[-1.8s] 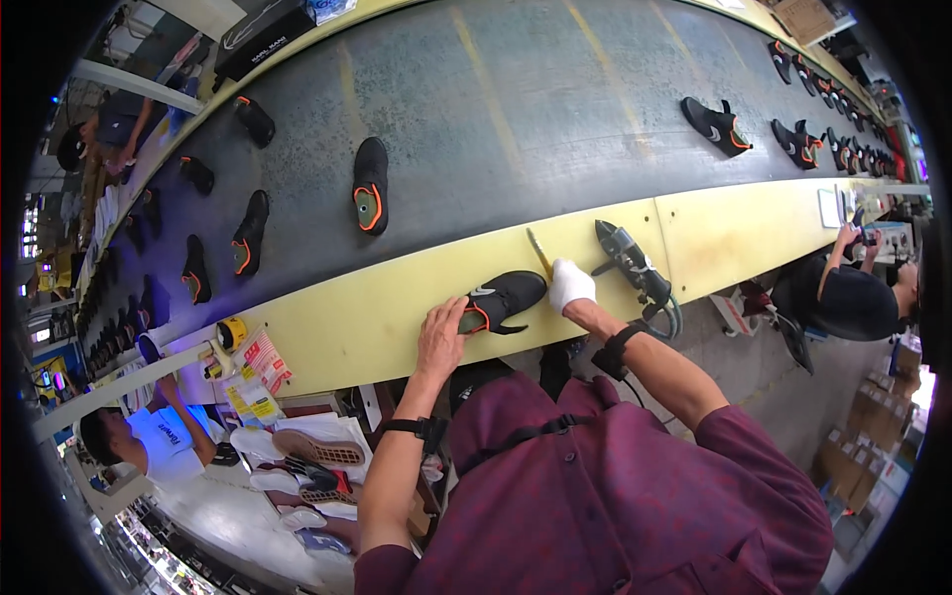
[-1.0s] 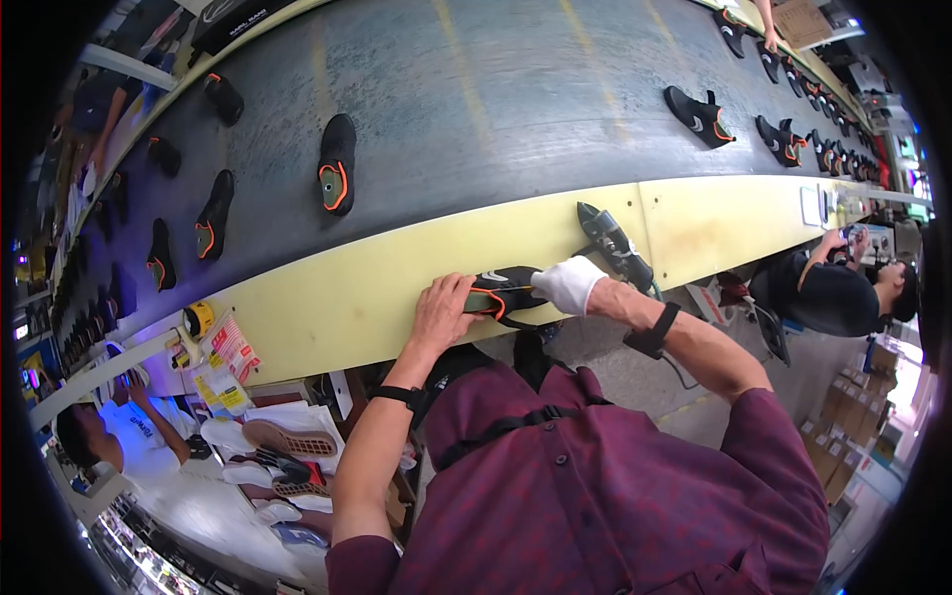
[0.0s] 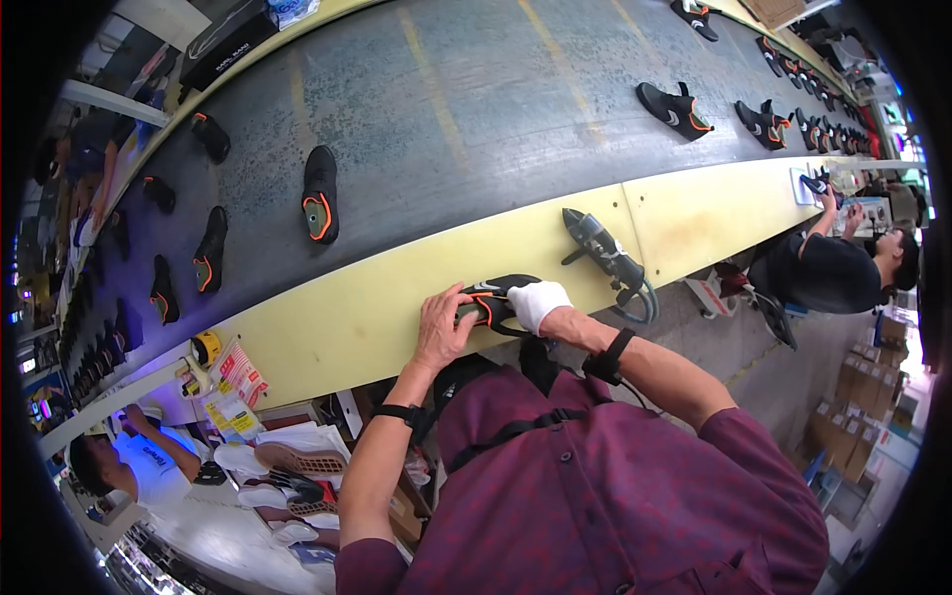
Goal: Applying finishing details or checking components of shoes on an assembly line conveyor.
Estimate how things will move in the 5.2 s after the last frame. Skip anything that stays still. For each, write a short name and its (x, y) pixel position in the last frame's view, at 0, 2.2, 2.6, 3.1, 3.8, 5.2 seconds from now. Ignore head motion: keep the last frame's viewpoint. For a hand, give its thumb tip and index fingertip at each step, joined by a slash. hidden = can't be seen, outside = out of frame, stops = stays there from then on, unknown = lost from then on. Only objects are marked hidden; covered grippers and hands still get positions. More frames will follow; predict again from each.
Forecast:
black shoe with orange trim: (491, 302) (475, 299) (472, 297) (475, 297) (472, 301) (485, 298)
yellow-handled knife: (491, 296) (489, 309) (481, 315) (480, 321) (477, 302) (515, 304)
left hand: (474, 316)/(467, 299) (514, 321)/(508, 322) (506, 316)/(498, 315) (505, 334)/(501, 326) (482, 317)/(466, 296) (479, 318)/(469, 294)
right hand: (514, 308)/(519, 305) (494, 308)/(485, 297) (495, 315)/(489, 298) (495, 312)/(492, 304) (488, 308)/(489, 294) (537, 304)/(544, 300)

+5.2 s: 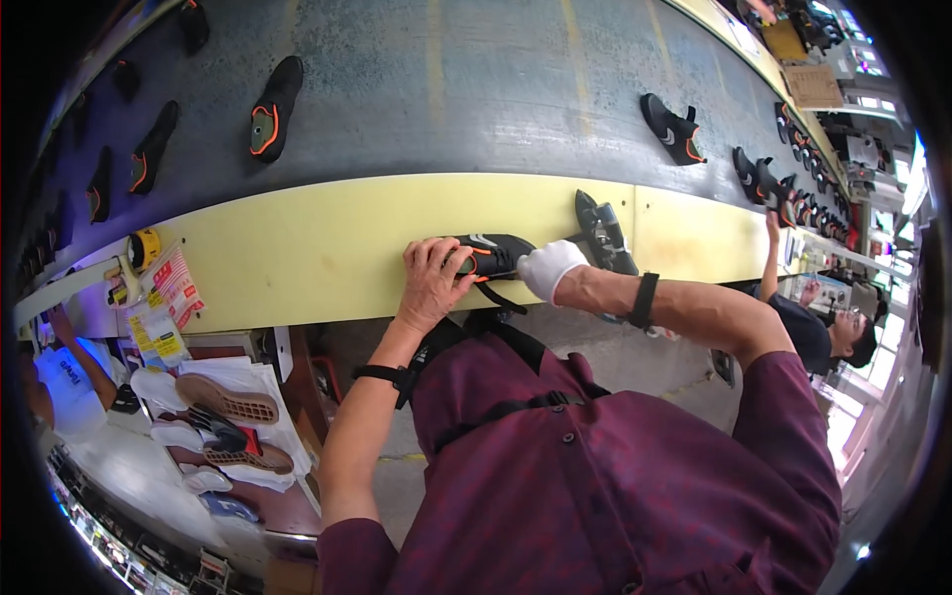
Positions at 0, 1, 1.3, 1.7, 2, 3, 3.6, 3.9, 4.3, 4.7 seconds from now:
yellow-handled knife: (509, 272) (501, 285) (509, 282) (522, 279) (516, 272) hidden (541, 274) (522, 250) (493, 208) (464, 217)
left hand: (469, 277)/(470, 248) (469, 279)/(474, 255) (473, 280)/(476, 255) (474, 279)/(475, 253) (475, 278)/(477, 253) (479, 279)/(476, 254) (473, 280)/(473, 253) (481, 277)/(479, 248) (495, 285)/(480, 252) (497, 278)/(481, 252)
right hand: (533, 278)/(539, 276) (524, 294)/(527, 289) (525, 302)/(520, 294) (555, 287)/(553, 278) (548, 269)/(554, 268) (545, 278)/(545, 273) (548, 300)/(545, 276) (508, 273)/(513, 265) (483, 236)/(489, 239) (474, 247)/(486, 245)

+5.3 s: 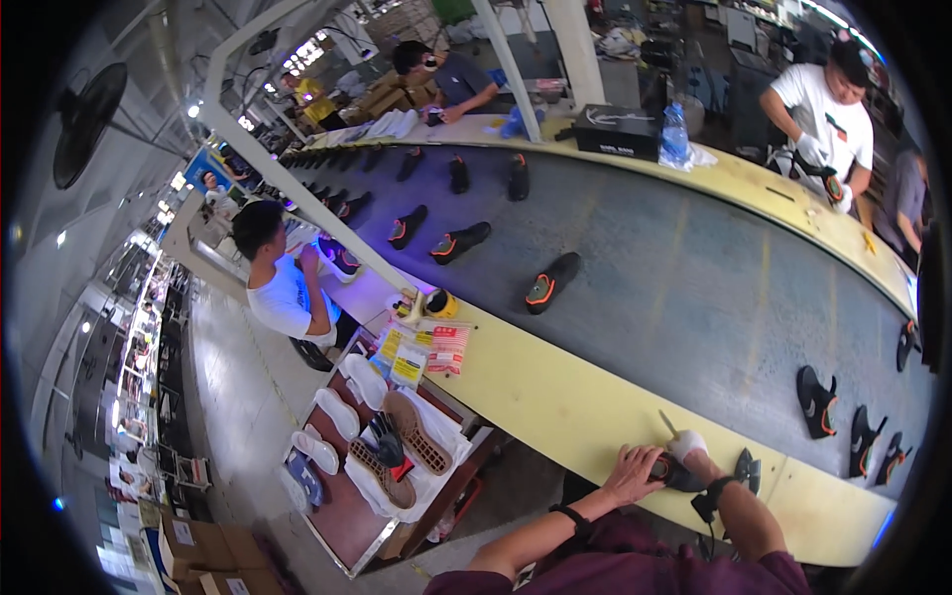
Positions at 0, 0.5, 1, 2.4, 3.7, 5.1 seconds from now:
black shoe with orange trim: (672, 472) (657, 466) (677, 465) (729, 469) (670, 462) (657, 322)
yellow-handled knife: (671, 427) (663, 458) (701, 436) (693, 456) stops
left hand: (660, 481)/(658, 446) (632, 468)/(644, 440) (663, 468)/(663, 434) (695, 479)/(695, 440) (614, 446)/(606, 448) (626, 350)/(611, 335)
right hand: (668, 441)/(672, 444) (663, 482)/(674, 452) (685, 464)/(687, 441) (744, 471)/(754, 471) (728, 458)/(737, 460) (727, 467)/(735, 468)

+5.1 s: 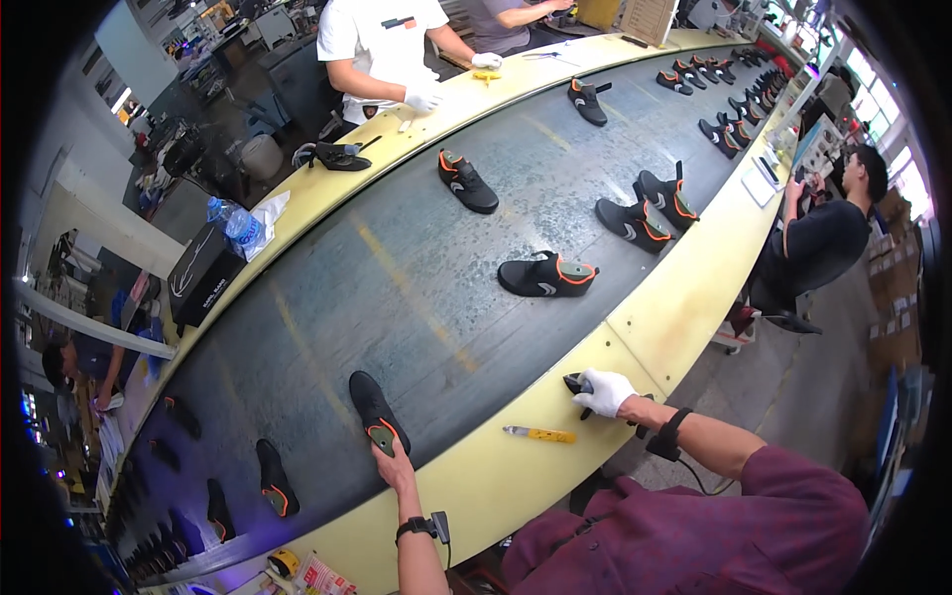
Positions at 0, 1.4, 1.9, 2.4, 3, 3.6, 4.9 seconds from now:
black shoe with orange trim: (378, 415) (356, 459) stops
black shoe with orange trim: (547, 277) (508, 380) (505, 451) (517, 466) (541, 458) (532, 477) (533, 478)
yellow-handled knife: (540, 434) (540, 434) (534, 419) (535, 407) (547, 402) (538, 453) (524, 474)
left hand: (396, 437)/(374, 438) (512, 449)/(489, 442) (525, 478)/(486, 467) (514, 488)/(493, 462) (529, 480)/(516, 450) (525, 492)/(511, 471) (510, 486)/(504, 471)
right hand: (576, 400)/(583, 385) (514, 377)/(521, 370) (545, 431)/(539, 417) (555, 410)/(556, 403) (567, 407)/(564, 406) (551, 453)/(552, 445) (550, 471)/(551, 466)

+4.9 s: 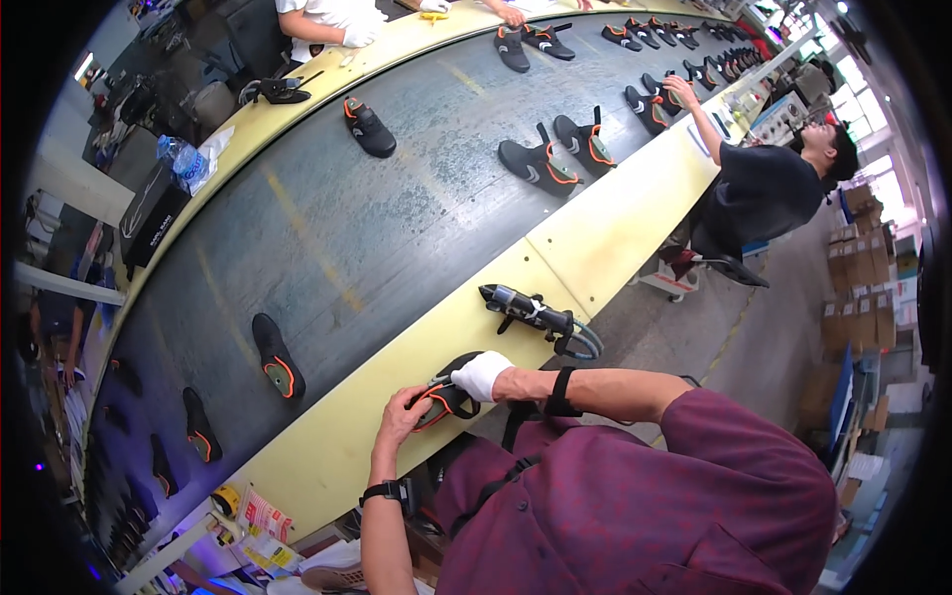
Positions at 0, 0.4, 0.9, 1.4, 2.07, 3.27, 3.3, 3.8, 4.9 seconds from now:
yellow-handled knife: (437, 387) (437, 386) (443, 382) (436, 396) hidden (442, 418) (443, 417) (433, 400) (432, 414)
left hand: (427, 401)/(423, 387) (428, 394)/(428, 387) (426, 388)/(426, 386) (418, 393)/(422, 393) (453, 430)/(459, 427) (469, 416)/(464, 413) (467, 420)/(461, 418) (452, 404)/(427, 392) (451, 410)/(431, 393)
right hand: (466, 387)/(468, 382) (473, 387)/(470, 382) (477, 395)/(460, 382) (464, 403)/(436, 389) (448, 406)/(433, 407) (454, 404)/(451, 394) (457, 401)/(455, 391) (460, 398)/(453, 381) (445, 409)/(435, 401)

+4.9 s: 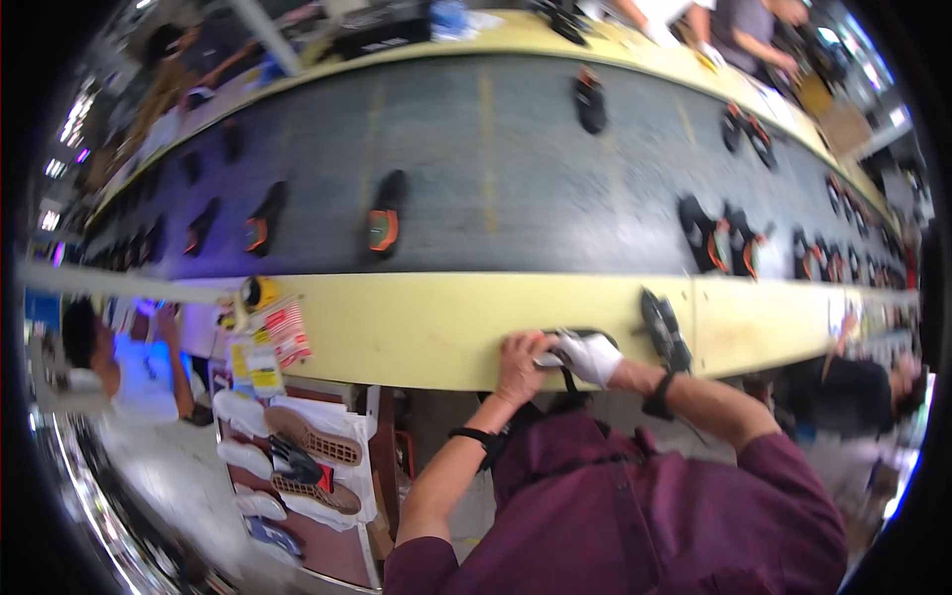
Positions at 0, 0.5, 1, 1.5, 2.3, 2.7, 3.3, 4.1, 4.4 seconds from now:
yellow-handled knife: (553, 356) (603, 356) (589, 358) (592, 355) hidden hidden hidden (587, 317) (581, 301)
left hand: (555, 365)/(554, 338) (551, 362)/(556, 335) (551, 362)/(556, 336) (552, 362)/(556, 335) (553, 363)/(557, 337) (561, 362)/(561, 337) (563, 360)/(564, 336) (565, 360)/(562, 333) (578, 358)/(566, 330)
right hand: (556, 360)/(552, 347) (609, 374)/(613, 371) (605, 362)/(610, 360) (610, 355)/(618, 352) (600, 367)/(603, 365) (606, 366)/(605, 363) (611, 363)/(612, 362) (577, 335)/(582, 331) (570, 323)/(577, 328)

